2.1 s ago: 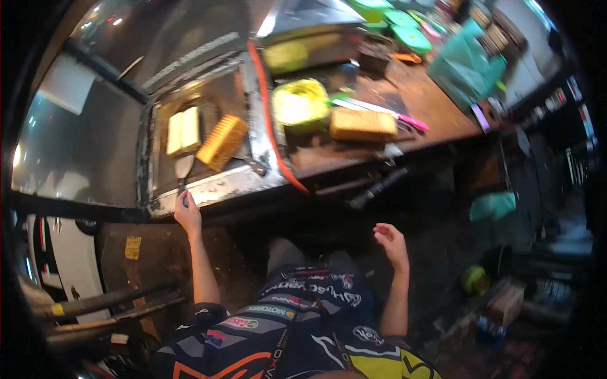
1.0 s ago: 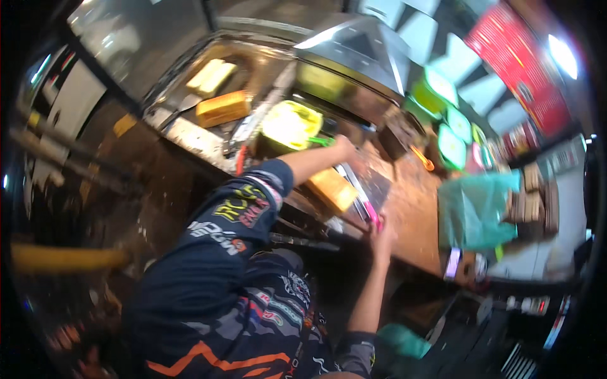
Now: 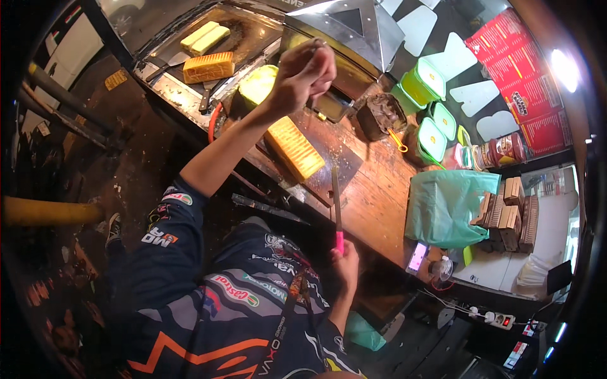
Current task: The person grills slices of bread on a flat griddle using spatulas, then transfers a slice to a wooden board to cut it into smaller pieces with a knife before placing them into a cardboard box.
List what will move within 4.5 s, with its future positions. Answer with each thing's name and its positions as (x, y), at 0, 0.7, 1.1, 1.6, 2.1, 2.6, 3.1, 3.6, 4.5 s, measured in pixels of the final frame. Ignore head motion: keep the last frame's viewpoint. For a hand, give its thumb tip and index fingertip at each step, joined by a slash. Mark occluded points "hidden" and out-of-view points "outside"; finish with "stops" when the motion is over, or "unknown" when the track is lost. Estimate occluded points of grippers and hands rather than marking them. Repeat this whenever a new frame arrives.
pink-handled knife: (338, 216) (320, 209) (309, 174) (328, 186) (347, 200) (361, 213) (361, 209) (360, 207) (341, 216)
metal carving fork: (314, 81) (344, 120) (341, 126) (335, 125) (343, 126) (342, 129) (341, 128) (343, 129) (378, 119)
left hand: (321, 54)/(323, 72) (361, 103)/(352, 121) (365, 93)/(352, 115) (364, 94)/(351, 116) (370, 101)/(356, 123) (368, 99)/(355, 121) (368, 100)/(355, 120) (368, 103)/(355, 125) (395, 99)/(380, 124)
right hand: (336, 250)/(339, 242) (342, 241)/(346, 235) (321, 190)/(325, 184) (348, 208)/(352, 203) (362, 218)/(368, 216) (378, 235)/(383, 234) (376, 228)/(381, 226) (376, 228)/(381, 226) (330, 254)/(340, 242)

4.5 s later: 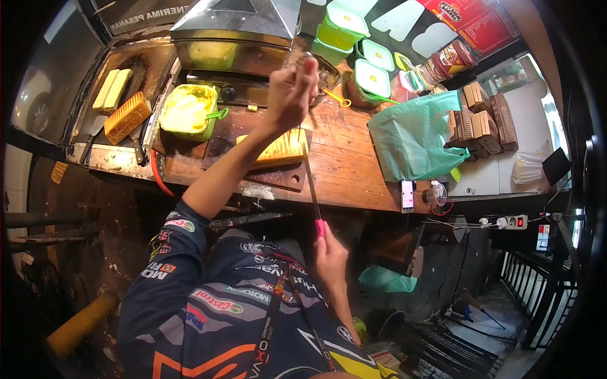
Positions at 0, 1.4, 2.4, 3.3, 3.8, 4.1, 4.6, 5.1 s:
pink-handled knife: (314, 197) (293, 163) (312, 186) (289, 182) (290, 182) (285, 165) (288, 188) (284, 184)
metal carving fork: (302, 95) (302, 108) (299, 113) (291, 110) (281, 115) (285, 118) (282, 114) (286, 121)
left hand: (311, 63)/(308, 95) (309, 89)/(307, 110) (305, 92)/(304, 117) (299, 87)/(295, 111) (288, 96)/(286, 120) (290, 101)/(288, 124) (288, 93)/(288, 115) (293, 103)/(290, 125)
right hand: (321, 238)/(325, 222) (297, 185)/(300, 167) (316, 225)/(322, 207) (294, 216)/(301, 197) (297, 216)/(302, 197) (291, 187)/(293, 171) (296, 217)/(298, 199) (287, 210)/(291, 191)

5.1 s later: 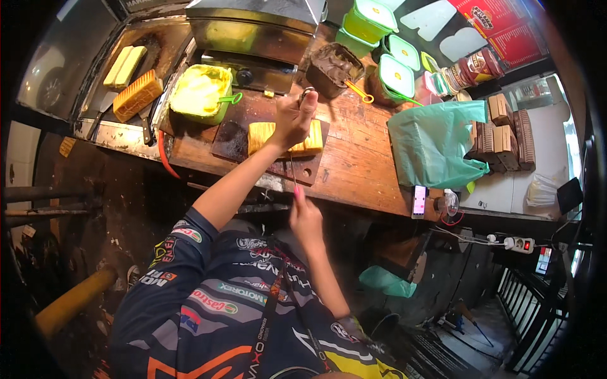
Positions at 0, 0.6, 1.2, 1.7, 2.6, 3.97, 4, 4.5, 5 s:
pink-handled knife: (294, 176) (292, 162) (308, 180) (285, 166) (284, 183) (291, 204) (288, 204) (274, 178) (269, 156)
metal carving fork: (303, 112) (302, 127) (296, 111) (280, 111) (274, 105) (257, 96) (259, 102) (264, 111) (265, 113)
left hand: (312, 93)/(307, 116) (314, 108)/(307, 128) (306, 90)/(305, 116) (288, 92)/(288, 113) (279, 88)/(281, 109) (261, 80)/(266, 109) (266, 82)/(266, 109) (272, 91)/(270, 115) (270, 92)/(274, 115)
right hand: (295, 203)/(301, 184) (294, 183)/(298, 168) (311, 225)/(318, 209) (288, 198)/(295, 181) (289, 218)/(294, 200) (297, 241)/(305, 222) (295, 245)/(303, 225) (278, 207)/(282, 184) (268, 185)/(273, 167)

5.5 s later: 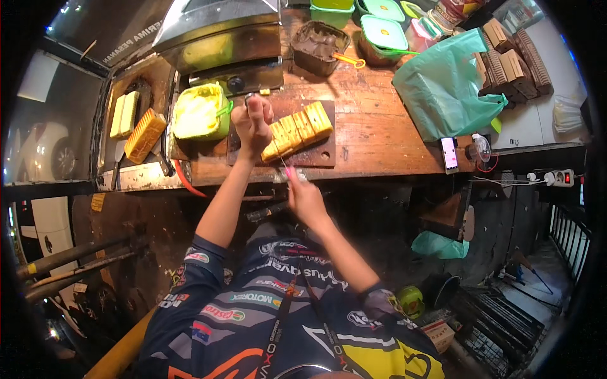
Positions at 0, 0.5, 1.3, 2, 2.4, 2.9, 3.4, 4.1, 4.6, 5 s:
pink-handled knife: (284, 164) (305, 195) (367, 167) (370, 159) (370, 170) (379, 173) (379, 137) (327, 143) (334, 148) (334, 148)
metal carving fork: (253, 116) (251, 122) (251, 90) (248, 83) (246, 83) (247, 83) (251, 78) (254, 78) (250, 84) (256, 82)
left hand: (250, 100)/(264, 116) (250, 105)/(264, 119) (223, 68)/(248, 90) (220, 66)/(243, 89) (219, 66)/(244, 89) (220, 66)/(244, 89) (230, 64)/(252, 87) (236, 65)/(255, 88) (231, 68)/(247, 87) (240, 66)/(253, 85)
right hand: (292, 187)/(292, 166) (324, 227)/(323, 210) (375, 199)/(369, 190) (375, 190)/(371, 182) (371, 194)/(368, 183) (374, 194)/(374, 179) (400, 170)/(398, 156) (340, 159)/(339, 146) (512, 87)/(514, 84) (541, 65)/(543, 62)

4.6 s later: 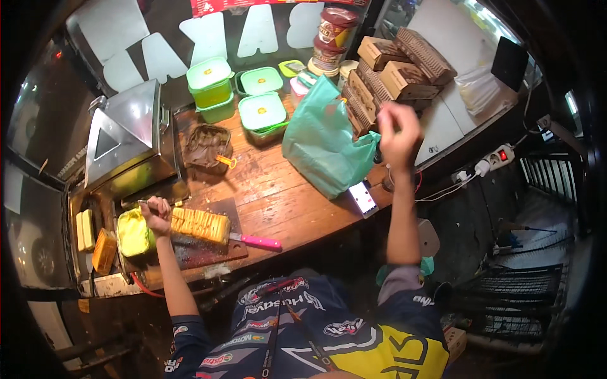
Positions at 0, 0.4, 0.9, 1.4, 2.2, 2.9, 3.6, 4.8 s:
pink-handled knife: (242, 239) (242, 239) (242, 239) (242, 239) (237, 236) (324, 254) (352, 243) (212, 224)
metal carving fork: (156, 209) (159, 208) (158, 211) (158, 207) (149, 195) (199, 224) (299, 256) (190, 269)
toasted bread loaf: (200, 226) (200, 226) (200, 226) (200, 226) (200, 224) (274, 230) (274, 212) hidden
brown printed cardboard box: (424, 53) (425, 50) (309, 124) (280, 215) (284, 210) (284, 210) (284, 210) (286, 216)
left hand: (138, 203)/(157, 211) (142, 201)/(159, 209) (143, 206)/(161, 215) (144, 199)/(163, 209) (147, 187)/(157, 193) (194, 225)/(211, 219) (315, 259)/(310, 249) (170, 264)/(181, 263)
right hand: (385, 113)/(386, 107) (435, 53)/(437, 47) (397, 85)/(366, 64) (309, 202)/(300, 184) (246, 243)/(251, 230) (318, 252)/(326, 249) (385, 256)/(393, 258) (329, 228)/(310, 224)

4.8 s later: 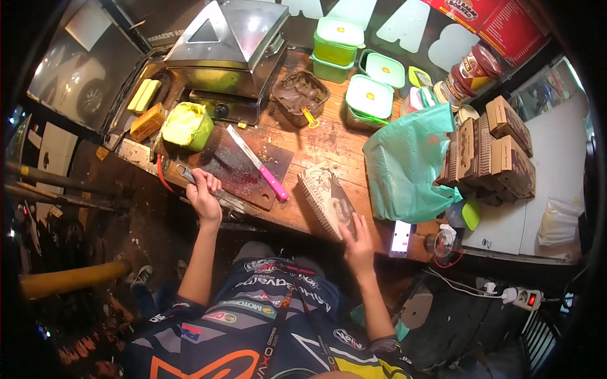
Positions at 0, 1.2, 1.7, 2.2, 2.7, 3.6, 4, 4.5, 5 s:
pink-handled knife: (258, 164) (258, 164) (258, 164) (256, 174) (155, 165) (149, 165) (182, 213) (271, 231) (283, 207)
metal carving fork: (209, 188) (164, 207) (112, 175) (117, 101) (118, 114) (106, 136) (100, 178) (197, 162) (204, 158)
toasted bread loaf: (148, 122) (148, 122) (148, 122) (148, 122) (148, 122) (139, 134) (155, 175) (241, 163) (245, 164)
brown printed cardboard box: (328, 203) (341, 173) stops
left hand: (194, 171)/(205, 178) (147, 196)/(159, 200) (98, 168)/(108, 170) (109, 90)/(121, 100) (105, 105)/(119, 112) (83, 137)/(99, 138) (79, 181)/(101, 181) (180, 165)/(208, 169) (174, 154)/(204, 161)
right hand: (355, 240)/(342, 225) (332, 177)/(334, 154) (327, 177)/(334, 153) (281, 214)/(287, 206) (166, 185)/(172, 180) (155, 182)/(157, 172) (201, 240)/(204, 226) (287, 270)/(292, 262) (289, 246)/(297, 234)

